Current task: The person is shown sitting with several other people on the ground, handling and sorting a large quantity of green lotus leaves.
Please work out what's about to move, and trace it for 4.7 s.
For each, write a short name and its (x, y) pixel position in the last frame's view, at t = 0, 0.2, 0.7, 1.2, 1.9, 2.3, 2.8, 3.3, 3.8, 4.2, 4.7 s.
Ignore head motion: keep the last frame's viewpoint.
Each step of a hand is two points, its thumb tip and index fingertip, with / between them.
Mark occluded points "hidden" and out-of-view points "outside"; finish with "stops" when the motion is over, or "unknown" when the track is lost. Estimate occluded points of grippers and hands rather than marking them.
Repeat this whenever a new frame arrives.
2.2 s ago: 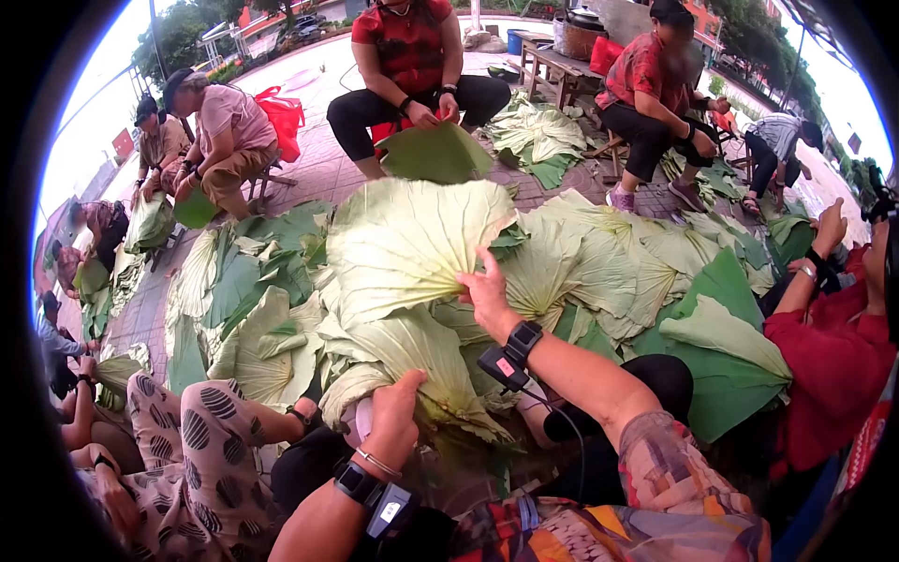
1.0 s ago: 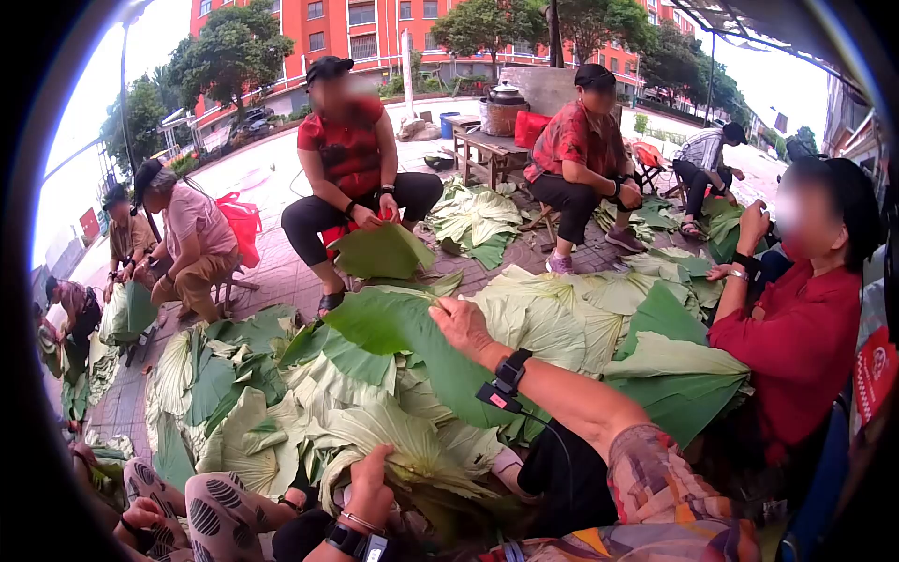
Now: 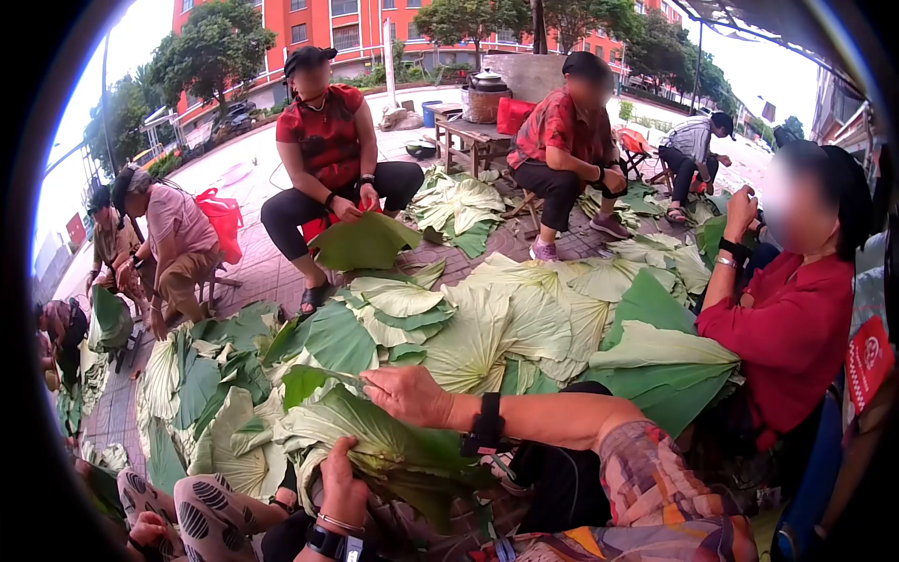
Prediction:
pale folded lotus leaf: (323, 382) (326, 406) (337, 418) (341, 418) (352, 427) (377, 425) (375, 425) (383, 422) stops
pale folded lotus leaf: (461, 344) (461, 344) (461, 344) (461, 344) (461, 344) (461, 344) (461, 344) (453, 344) (456, 334) (440, 330) (440, 326)
left hand: (350, 436)/(354, 430) (347, 430)/(355, 425) (368, 464)/(355, 436) (353, 449)/(352, 436) (354, 440)/(354, 440) (367, 444)/(367, 441) (373, 451)/(369, 448) stops
right hand: (369, 388)/(373, 383) (368, 447)/(357, 429) (377, 449)/(362, 432) (365, 455)/(367, 441) (369, 435)/(368, 426) (396, 384)/(401, 385) (467, 378)/(480, 374) (470, 367)/(483, 367) (484, 349)/(497, 340) (454, 327)/(453, 313) (465, 322)/(462, 313)

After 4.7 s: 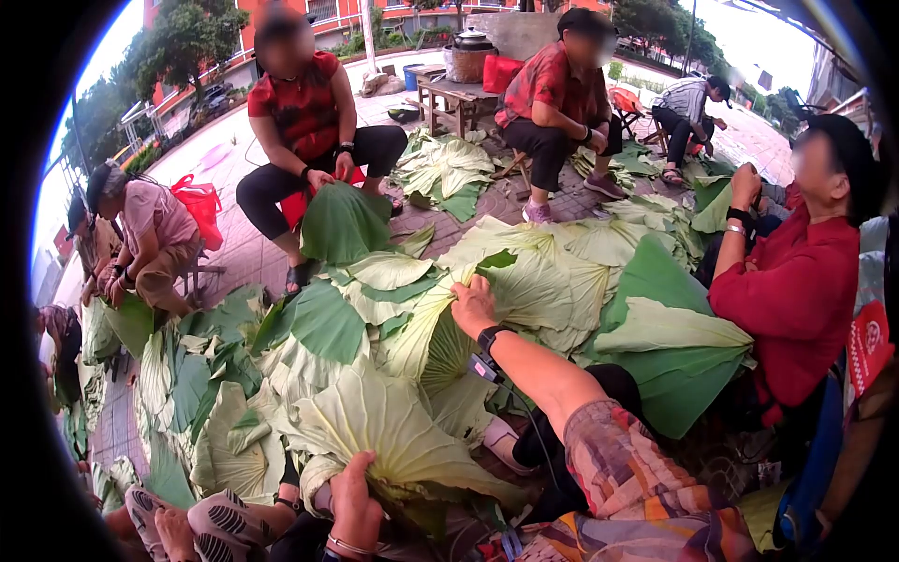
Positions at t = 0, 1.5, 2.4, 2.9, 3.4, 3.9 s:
stack of folded lotus leaves: (386, 443) (368, 468) stops
pale folded lotus leaf: (433, 309) (334, 426) stops
left hand: (370, 451)/(364, 443) (338, 443)/(347, 437) (343, 441)/(351, 439) stops
right hand: (460, 297)/(456, 287) (365, 458)/(353, 432) (365, 467)/(358, 448) stops

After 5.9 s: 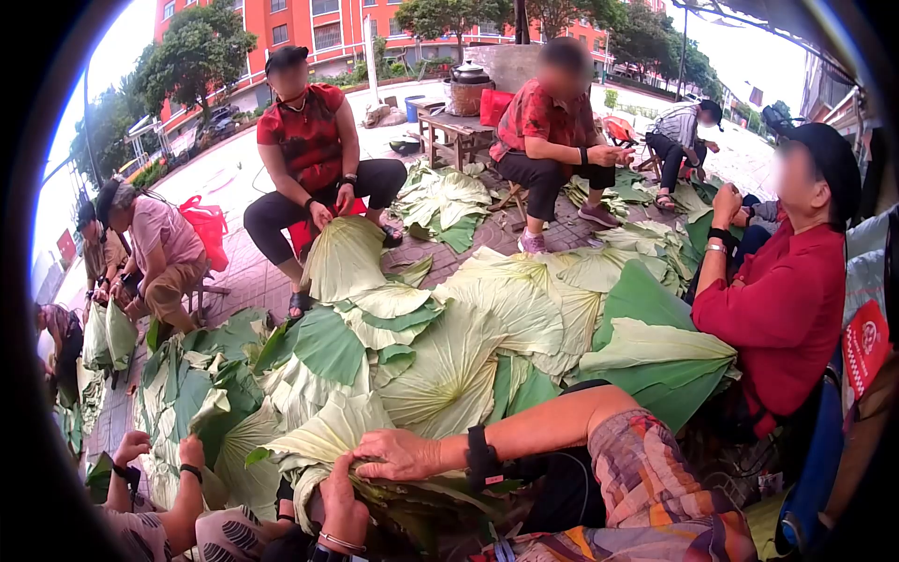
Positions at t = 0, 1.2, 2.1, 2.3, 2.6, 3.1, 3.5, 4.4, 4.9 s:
stack of folded lotus leaves: (365, 475) (367, 476) (371, 466) (375, 466) (371, 466) (357, 462) (361, 462) (344, 466) (328, 475)
pale folded lotus leaf: (334, 429) (336, 429) (347, 433) (354, 435) (353, 436) (344, 435) (347, 434) (330, 436) hidden
pale folded lotus leaf: (444, 368) (444, 368) (444, 368) (444, 368) (444, 368) (431, 371) (422, 363) (374, 380) (301, 443)
left hand: (349, 450)/(354, 449) (348, 451)/(353, 449) (357, 453)/(357, 448) (359, 454)/(358, 451) (360, 455)/(362, 453) (364, 456)/(365, 455) (362, 456)/(364, 455) (356, 452)/(364, 454) (329, 448)/(344, 445)
right hand: (364, 472)/(357, 455) (363, 470)/(358, 454) (385, 429)/(388, 434) (414, 422)/(420, 424) (443, 394)/(448, 392) (450, 373)/(459, 382) (440, 353)/(444, 342) (381, 337)/(391, 337) (351, 462)/(347, 445)

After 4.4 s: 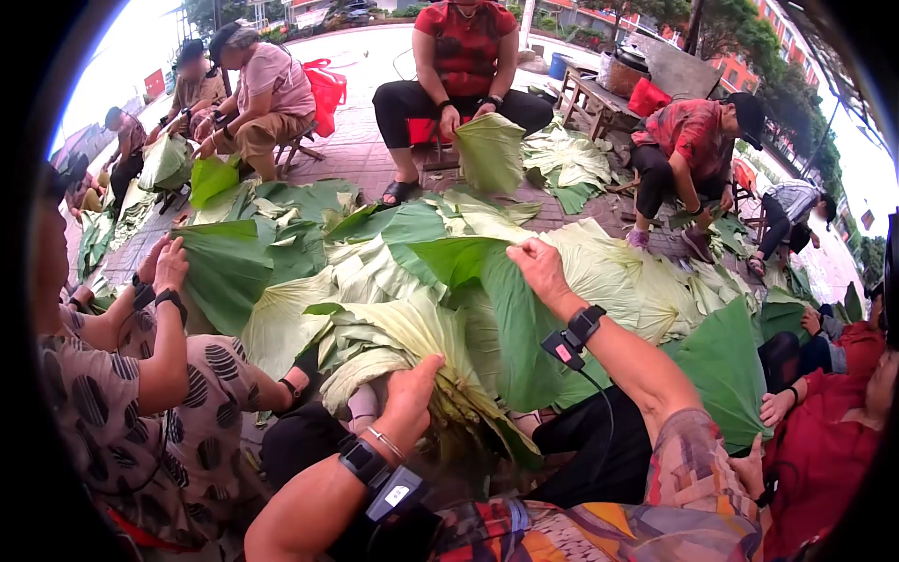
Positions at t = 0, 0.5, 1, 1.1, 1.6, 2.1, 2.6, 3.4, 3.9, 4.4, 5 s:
stack of folded lotus leaves: (414, 362) (396, 366) (442, 371) (440, 365) (441, 366) (443, 364) (448, 366) (445, 349) (424, 320) (439, 335) (449, 319)
pale folded lotus leaf: (485, 288) (398, 319) (437, 326) (440, 322) (449, 319) (458, 315) (455, 326) (441, 304) (436, 275) (449, 293) (477, 279)
brown-edged wilted lotus leaf: hidden (527, 310) (527, 310) (527, 310) (527, 310) (527, 310) (519, 308) (531, 257) (588, 255) (549, 188) (516, 297)
left hand: (438, 353)/(439, 359) (414, 337)/(428, 341) (438, 354)/(439, 357) (442, 353)/(442, 355) (440, 363)/(437, 363) (440, 361)/(436, 360) (441, 355)/(436, 356) (434, 309)/(434, 312) (353, 279)/(368, 273) (385, 307)/(394, 303) (389, 305)/(396, 299)
right hand: (510, 249)/(517, 255) (438, 361)/(436, 342) (471, 313)/(467, 323) (497, 317)/(498, 327) (540, 342)/(544, 349) (540, 340)/(542, 348) (542, 281)/(543, 292) (577, 198)/(577, 200) (609, 216)/(609, 217) (588, 163)/(587, 155) (556, 324)/(558, 327)

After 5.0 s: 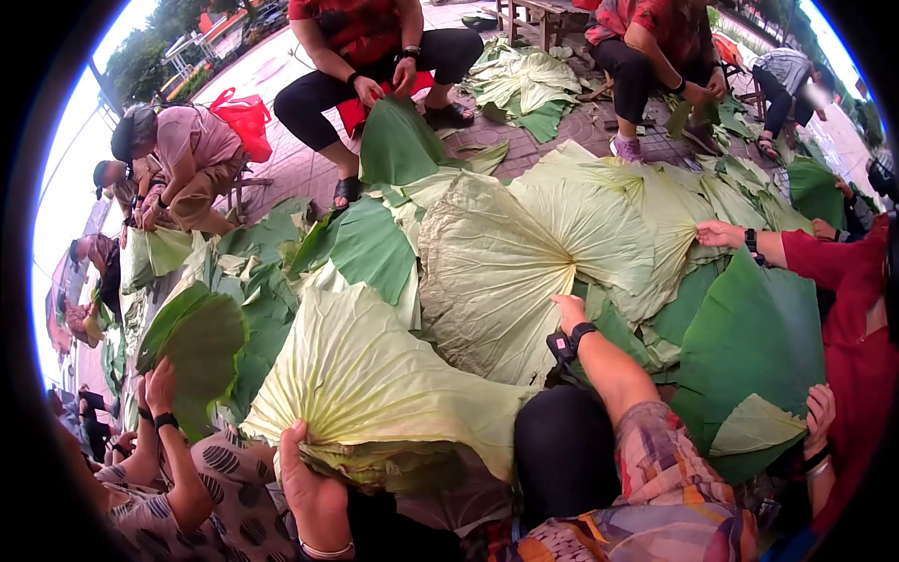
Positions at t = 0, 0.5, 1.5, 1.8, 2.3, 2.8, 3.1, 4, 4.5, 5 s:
stack of folded lotus leaves: (372, 400) (375, 397) (355, 422) (352, 416) (343, 414) (345, 430) (342, 430) (350, 410) (355, 402) (351, 401)
pale folded lotus leaf: (365, 372) (370, 370) (339, 389) (338, 385) (329, 384) (321, 398) (320, 402) (344, 390) stops
brown-edged wilted lotus leaf: (492, 281) (490, 276) (464, 153) (485, 272) (475, 279) (406, 144) (429, 117) (474, 207) (522, 214) (523, 235)
left hand: (296, 421)/(308, 401) (299, 418)/(310, 398) (292, 431)/(301, 416) (295, 427)/(303, 410) (291, 427)/(299, 410) (282, 439)/(292, 421) (277, 444)/(285, 425) (271, 440)/(279, 418) (276, 433)/(283, 414) (274, 433)/(281, 412)
right hand: (552, 290)/(556, 290) (557, 269)/(558, 270) (563, 161)/(561, 155) (529, 293)/(532, 293) (517, 295)/(519, 294) (530, 18)/(528, 19) (536, 122)/(534, 106) (532, 125)/(527, 124) (556, 245)/(554, 247) (551, 259)/(556, 264)

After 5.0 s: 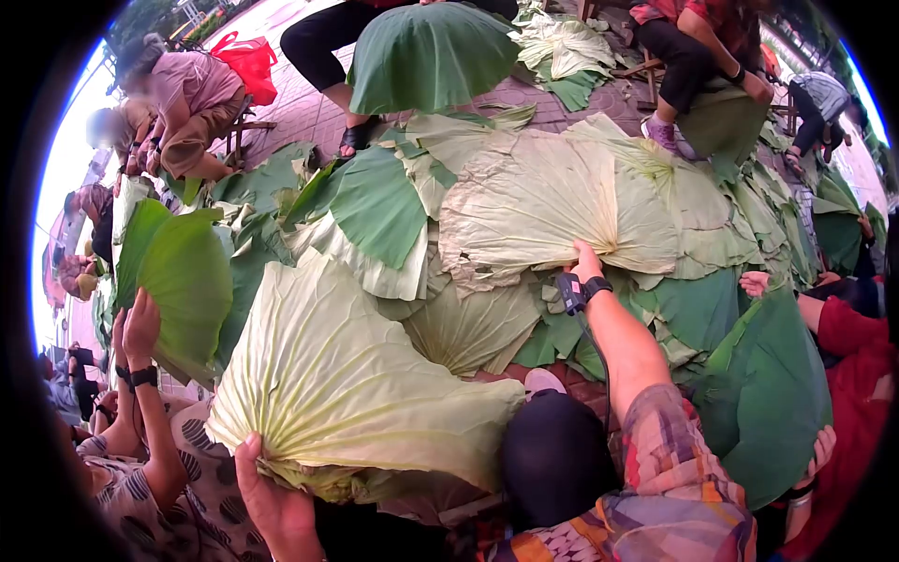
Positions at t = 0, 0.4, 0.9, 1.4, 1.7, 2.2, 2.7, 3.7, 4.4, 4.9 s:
stack of folded lotus leaves: (344, 393) (326, 415) (329, 430) (329, 427) (329, 409) (328, 421) (282, 440) (258, 453) (272, 459) (271, 454)
pale folded lotus leaf: (337, 372) (313, 384) (301, 397) (309, 394) (316, 380) (306, 389) (243, 413) (230, 430) (237, 432) (245, 429)
brown-edged wilted lotus leaf: (548, 208) (538, 205) (512, 55) (573, 128) (563, 225) (593, 164) (528, 11) (546, 256) stops
small pale lotus leaf: (475, 323) (475, 323) (475, 323) (475, 323) (475, 323) (475, 323) (475, 323) (455, 324) outside (567, 253)
left hand: (253, 433)/(261, 403) (252, 440)/(258, 413) (248, 448)/(257, 419) (250, 441)/(258, 417) (249, 436)/(258, 412) (245, 440)/(254, 416) (213, 457)/(219, 430) (214, 471)/(216, 449) stops
right hand: (573, 238)/(576, 243) (584, 209)/(587, 219) outside (617, 165)/(621, 166) (590, 255)/(593, 261) (648, 137)/(644, 129) (688, 22)/(674, 13) (485, 315)/(486, 317) outside (534, 306)/(540, 310)

